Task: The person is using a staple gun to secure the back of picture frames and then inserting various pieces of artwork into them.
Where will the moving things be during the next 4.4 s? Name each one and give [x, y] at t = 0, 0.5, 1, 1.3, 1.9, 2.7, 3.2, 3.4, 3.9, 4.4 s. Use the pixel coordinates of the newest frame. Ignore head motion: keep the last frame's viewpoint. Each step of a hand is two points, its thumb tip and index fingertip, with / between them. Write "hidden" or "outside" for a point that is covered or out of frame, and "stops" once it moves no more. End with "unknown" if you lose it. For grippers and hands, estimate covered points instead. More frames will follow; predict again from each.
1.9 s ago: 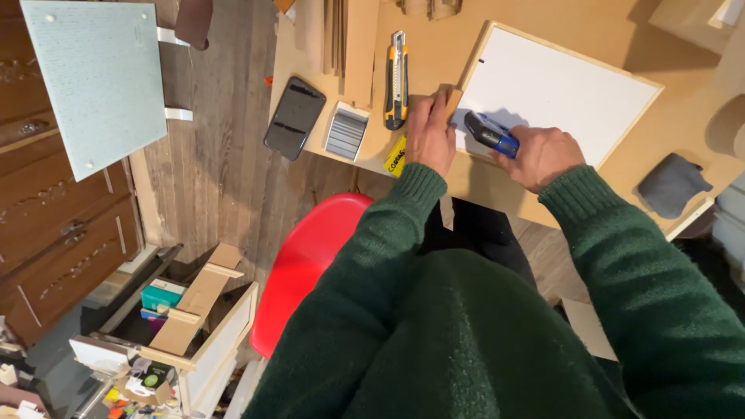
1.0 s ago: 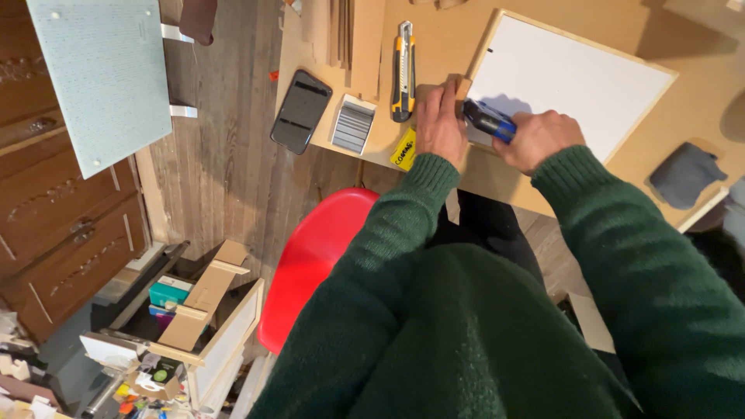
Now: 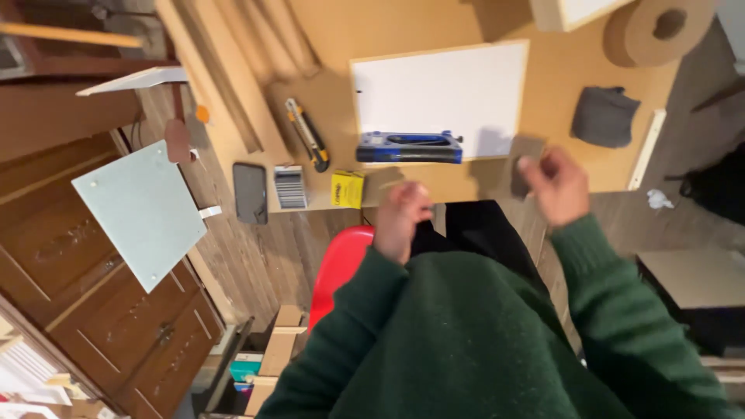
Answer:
blue staple gun: [409, 148] [410, 144] [474, 104] [498, 83] [499, 82] [499, 81] [487, 125] [484, 141] stops
small wooden block: [525, 166] [534, 71] [530, 68] [530, 69] [530, 71] [527, 69] [526, 110] [525, 123] stops
left hand: [423, 193]/[424, 187] [408, 142]/[415, 139] [463, 126]/[456, 105] [477, 101]/[477, 84] [471, 93]/[474, 82] [469, 92]/[464, 86] [465, 136]/[464, 128] [464, 153]/[462, 146] [469, 154]/[467, 145] [471, 152]/[468, 146]
right hand: [520, 168]/[534, 172] [517, 83]/[542, 66] [517, 82]/[539, 66] [519, 85]/[539, 61] [519, 84]/[541, 63] [518, 83]/[535, 66] [514, 124]/[533, 100] [513, 137]/[532, 115] stops

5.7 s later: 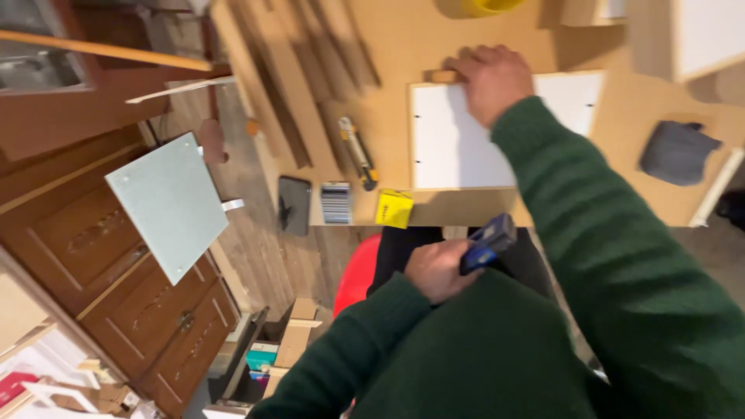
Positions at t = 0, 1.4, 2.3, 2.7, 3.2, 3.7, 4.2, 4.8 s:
blue staple gun: [487, 246] [462, 128] [472, 130] [557, 144] [549, 127] [551, 119] [551, 121] [585, 176]
small wooden block: [448, 76] [469, 77] [471, 74] [474, 75] [541, 71] [547, 70] [547, 73] [469, 135]
left hand: [479, 274]/[472, 252] [445, 97]/[453, 69] [447, 92]/[453, 71] [459, 91]/[461, 71] [523, 83]/[538, 59] [528, 80]/[544, 59] [528, 77]/[542, 61] [478, 150]/[465, 132]
right hand: [465, 79]/[455, 63] [448, 140]/[464, 145] [461, 144]/[478, 150] [545, 154]/[560, 161] [538, 142]/[554, 146] [537, 133]/[554, 141] [537, 133]/[552, 142] [572, 183]/[585, 172]

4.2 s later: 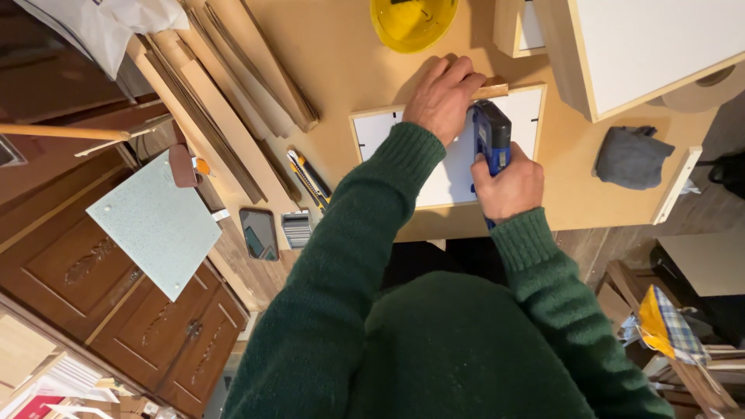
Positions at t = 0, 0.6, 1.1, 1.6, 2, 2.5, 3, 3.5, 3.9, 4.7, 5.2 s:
blue staple gun: [492, 142] [525, 201] [542, 225] [430, 193] [409, 176] [416, 179] [431, 160] [423, 177] [420, 177] [416, 184] [420, 186]
small wooden block: [485, 91] [413, 161] [417, 209] [408, 216] [406, 211] [408, 217] stops
left hand: [467, 96]/[479, 79] [424, 175]/[409, 158] [421, 203]/[410, 204] [414, 222]/[367, 216] [398, 212]/[386, 202] [394, 214]/[388, 206] [394, 216]/[389, 208] stops
right hand: [478, 157]/[496, 162] [512, 210]/[527, 195] [533, 236]/[548, 219] [445, 195]/[430, 183] [422, 178]/[410, 168] [427, 173]/[413, 164] [455, 150]/[439, 144] [434, 165]/[420, 159] [436, 169]/[420, 160] [434, 177]/[418, 169] [437, 178]/[425, 167]

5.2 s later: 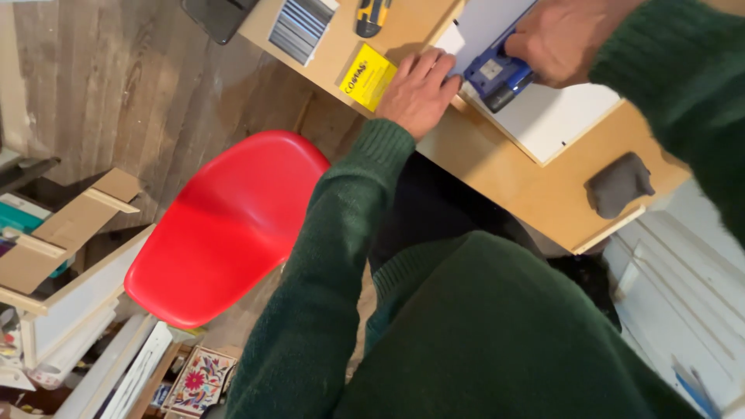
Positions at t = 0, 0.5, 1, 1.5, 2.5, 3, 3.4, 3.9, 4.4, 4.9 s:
blue staple gun: [504, 70] [561, 118] [553, 125] [553, 125] [605, 124] [601, 212] [619, 184] [630, 174] [623, 175] [623, 175]
small wooden block: [456, 101] [515, 147] [517, 149] [519, 149] [510, 146] [513, 154] outside outside stops
wooden picture frame with pink figure artwork: [541, 76] [541, 76] [541, 76] [541, 76] [541, 76] [541, 76] [541, 76] [541, 76] [550, 54] [600, 132]
left hand: [450, 89]/[450, 79] [499, 135]/[503, 126] [503, 137]/[506, 126] [505, 139]/[509, 126] [505, 143]/[513, 132] [510, 143]/[528, 129] outside outside [497, 24]/outside [484, 38]/[485, 15]
right hand: [535, 70]/[536, 48] [601, 120]/[600, 102] [592, 130]/[584, 111] [587, 128]/[586, 109] [597, 149]/[611, 133] [600, 209]/[610, 215] [629, 177]/[622, 184] [643, 172]/[657, 180] [575, 123]/[593, 120] [671, 219]/[688, 200]

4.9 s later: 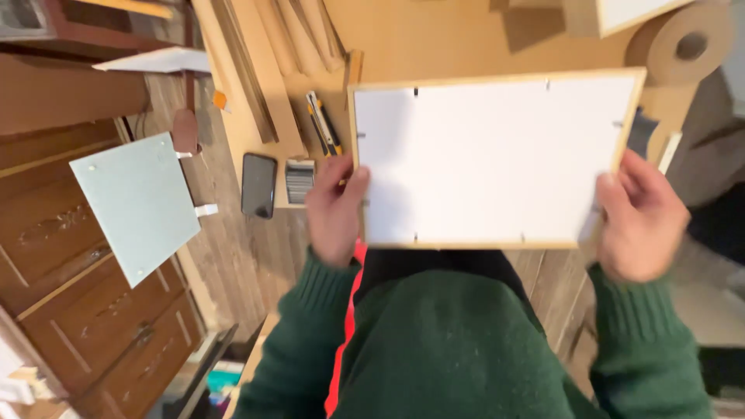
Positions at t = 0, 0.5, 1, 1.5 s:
wooden picture frame with pink figure artwork: [489, 161] [584, 250] [509, 214] [422, 149]
left hand: [363, 172]/[361, 157] [385, 310]/[381, 281] [383, 300]/[367, 260] [397, 305]/[410, 283]
right hand: [608, 179]/[617, 154] outside [672, 268]/[678, 227] unknown

